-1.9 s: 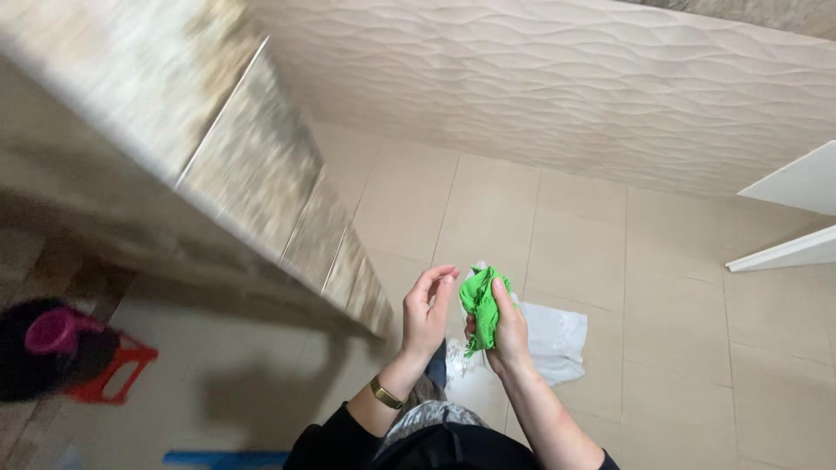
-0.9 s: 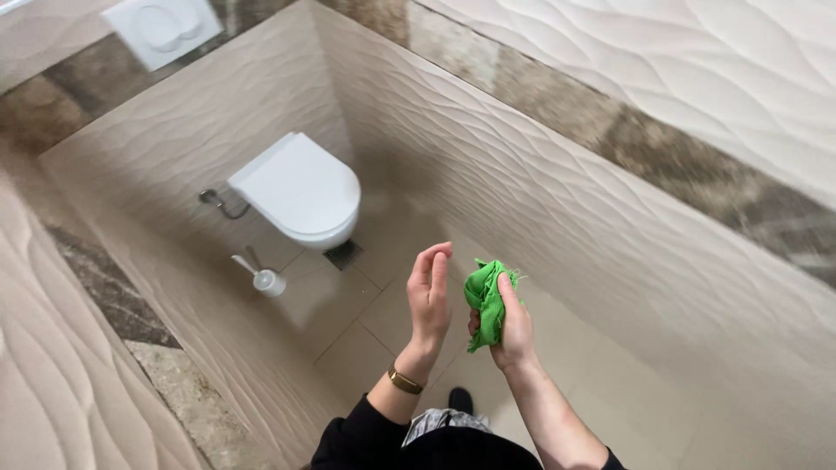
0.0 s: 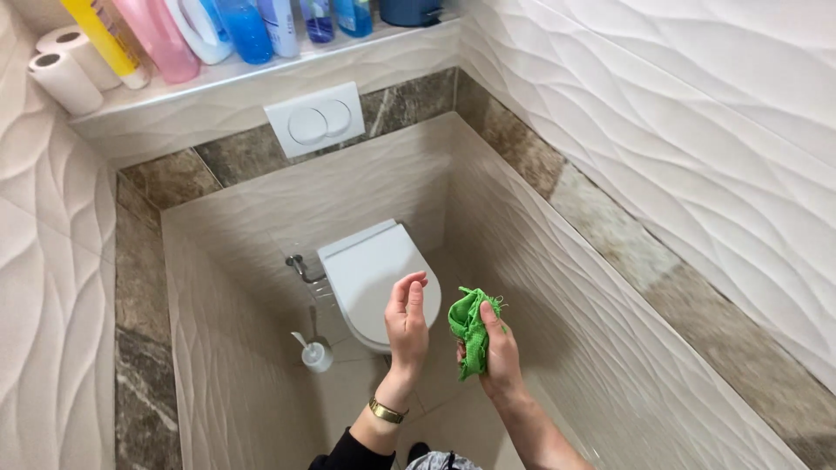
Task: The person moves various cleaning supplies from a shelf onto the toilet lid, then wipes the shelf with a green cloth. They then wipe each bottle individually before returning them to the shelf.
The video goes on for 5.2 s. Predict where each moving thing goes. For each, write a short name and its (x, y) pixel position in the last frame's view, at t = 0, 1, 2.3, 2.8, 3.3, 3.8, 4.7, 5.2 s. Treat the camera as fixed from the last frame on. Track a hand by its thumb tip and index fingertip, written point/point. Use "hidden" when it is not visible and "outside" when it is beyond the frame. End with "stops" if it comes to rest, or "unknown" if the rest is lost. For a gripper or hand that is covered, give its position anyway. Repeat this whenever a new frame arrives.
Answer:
green cleaning cloth: (472, 329) (349, 158) (266, 129) (321, 109) (386, 161) (395, 210) (415, 220) (413, 212)
pink bottle with white cap: (157, 33) (157, 33) outside (256, 102) (360, 158) (381, 206) (389, 219) (391, 218)
left hand: (415, 286)/(424, 275) (274, 145)/(265, 141) outside/(119, 1) (254, 118)/(239, 111) (363, 177)/(356, 169) (395, 222)/(383, 218) (409, 231)/(395, 241) (409, 243)/(386, 246)
right hand: (485, 303)/(463, 319) (347, 137)/(344, 158) (265, 112)/(262, 128) (309, 116)/(315, 93) (372, 167)/(373, 137) (384, 207)/(397, 192) (406, 217)/(418, 209) (402, 208)/(414, 199)

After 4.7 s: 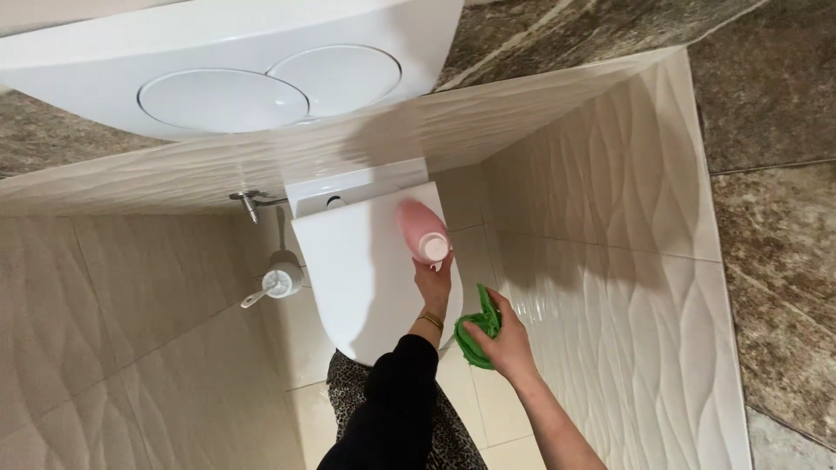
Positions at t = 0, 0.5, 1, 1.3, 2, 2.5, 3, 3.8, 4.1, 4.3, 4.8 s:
green cleaning cloth: (478, 330) (482, 350) (391, 445) outside outside outside (407, 466) (432, 397) (436, 384) (436, 381) (441, 389)
yellow bottle with grey cap: outside outside outside outside hidden (141, 244) (360, 373) (370, 233) (376, 234) (379, 231) (387, 237)
left hand: (451, 252)/(422, 252) (445, 286)/(406, 269) (322, 367)/(263, 337) outside unknown
right hand: (463, 324)/(488, 288) (465, 344)/(492, 298) (367, 448)/(378, 378) outside/(189, 458) outside outside (371, 453)/(375, 400) (418, 387)/(433, 340) (423, 374)/(437, 335) (426, 370)/(438, 332) (430, 378)/(443, 340)

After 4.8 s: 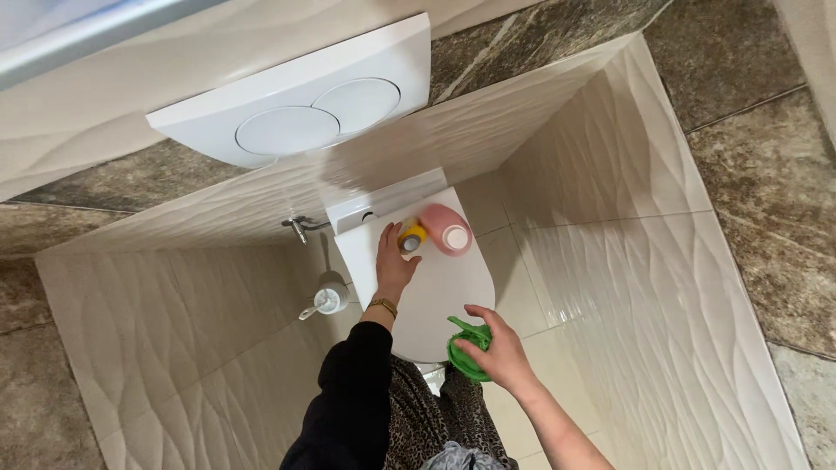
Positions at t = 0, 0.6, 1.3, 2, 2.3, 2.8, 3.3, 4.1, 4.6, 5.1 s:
green cleaning cloth: (469, 351) (460, 381) (310, 439) (228, 419) outside outside outside (565, 407) (571, 351) (556, 323)
white bottle with red cap: hidden hidden hidden hidden hidden (383, 380) (474, 349) (516, 373) (533, 304) (499, 238)
left hand: (420, 259)/(399, 223) (405, 312)/(374, 272) outside unknown
right hand: (458, 342)/(466, 311) (444, 372)/(451, 330) (288, 433)/(278, 367) (202, 411)/(204, 340) outside/(140, 425) (383, 435)/(396, 429) (478, 421)/(489, 402) (546, 406)/(548, 379) (565, 331)/(577, 314) (559, 310)/(568, 296)

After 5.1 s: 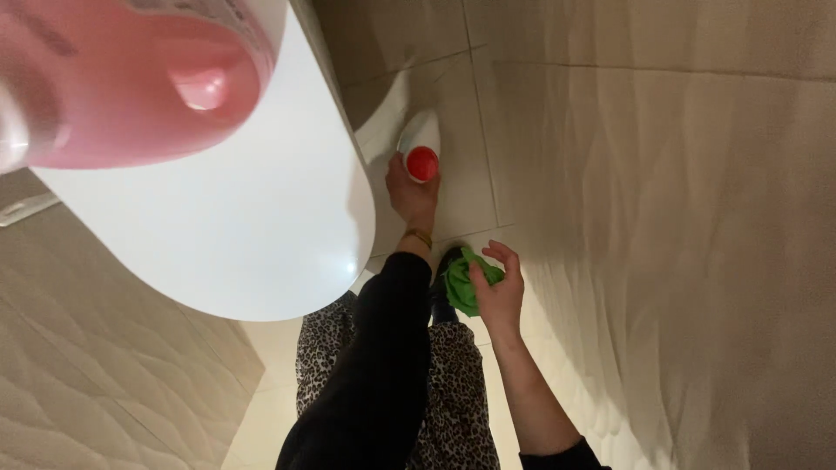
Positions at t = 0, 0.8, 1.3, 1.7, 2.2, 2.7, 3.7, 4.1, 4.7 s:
green cleaning cloth: (469, 282) (454, 266) (449, 286) (366, 288) (257, 332) outside hidden hidden hidden
white bottle with red cap: (419, 146) (408, 144) (433, 190) stops
left hand: (433, 174)/(403, 157) (416, 166)/(388, 150) (435, 270)/(421, 257) (343, 270)/(355, 262) (212, 303)/(221, 274) outside unknown
right hand: (476, 263)/(494, 242) (458, 250)/(475, 230) (453, 266)/(467, 251) (361, 270)/(374, 252) (237, 311)/(243, 291) unknown

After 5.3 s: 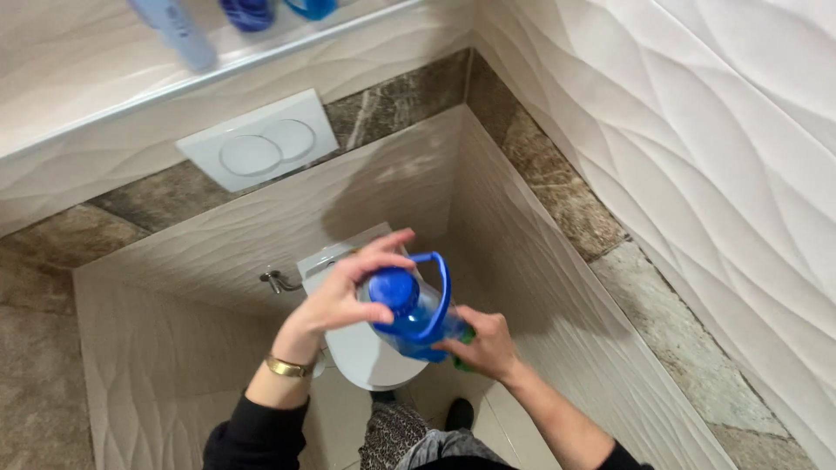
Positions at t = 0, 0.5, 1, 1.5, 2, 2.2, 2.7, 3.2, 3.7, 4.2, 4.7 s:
green cleaning cloth: (464, 350) (506, 356) (510, 383) (494, 372) (480, 362) (483, 360) (484, 347) (503, 336) (466, 319) (333, 254) (322, 233)
clear jug of blue liquid with blue handle: (414, 313) (464, 348) (478, 333) (471, 348) (461, 336) (462, 331) stops
light blue bottle with gold cap: (174, 31) (174, 31) (174, 31) (174, 31) (174, 31) (174, 31) (174, 31) (174, 31) (174, 31) (174, 31) outside
left hand: (397, 327)/(414, 263) (468, 317)/(471, 310) (489, 349)/(489, 343) (479, 358)/(477, 352) (456, 340)/(456, 332) (460, 342)/(456, 321) (466, 354)/(459, 328) (469, 331)/(448, 300) (409, 310)/(375, 277) (233, 120)/(152, 77) outside
right hand: (431, 346)/(442, 319) (482, 358)/(487, 335) (507, 365)/(522, 341) (492, 357)/(503, 346) (479, 349)/(489, 340) (482, 348)/(492, 338) (482, 331)/(496, 317) (496, 315)/(506, 288) (456, 295)/(463, 259) (321, 230)/(329, 188) (316, 207)/(330, 171)

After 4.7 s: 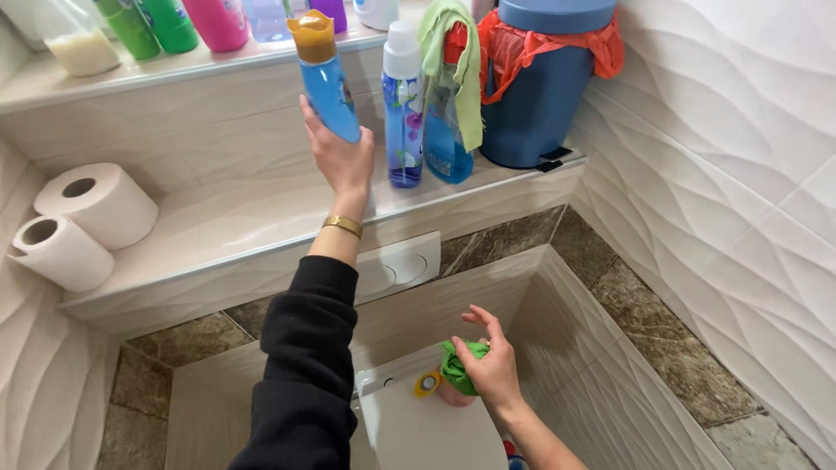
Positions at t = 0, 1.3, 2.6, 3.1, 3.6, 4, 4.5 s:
green cleaning cloth: (460, 367) outside outside outside outside outside outside
light blue bottle with gold cap: (329, 94) outside (477, 453) (449, 407) (440, 406) stops
left hand: (359, 130)/(301, 97) outside/(655, 439) (484, 469)/(480, 435) (444, 417)/(446, 392) (433, 412)/(436, 390) (429, 427)/(422, 393) (409, 431)/(417, 392)
right hand: (456, 341)/(471, 309) outside outside/(496, 437) outside/(515, 441) (484, 465)/(501, 430) (495, 467)/(506, 423) (517, 462)/(516, 401)

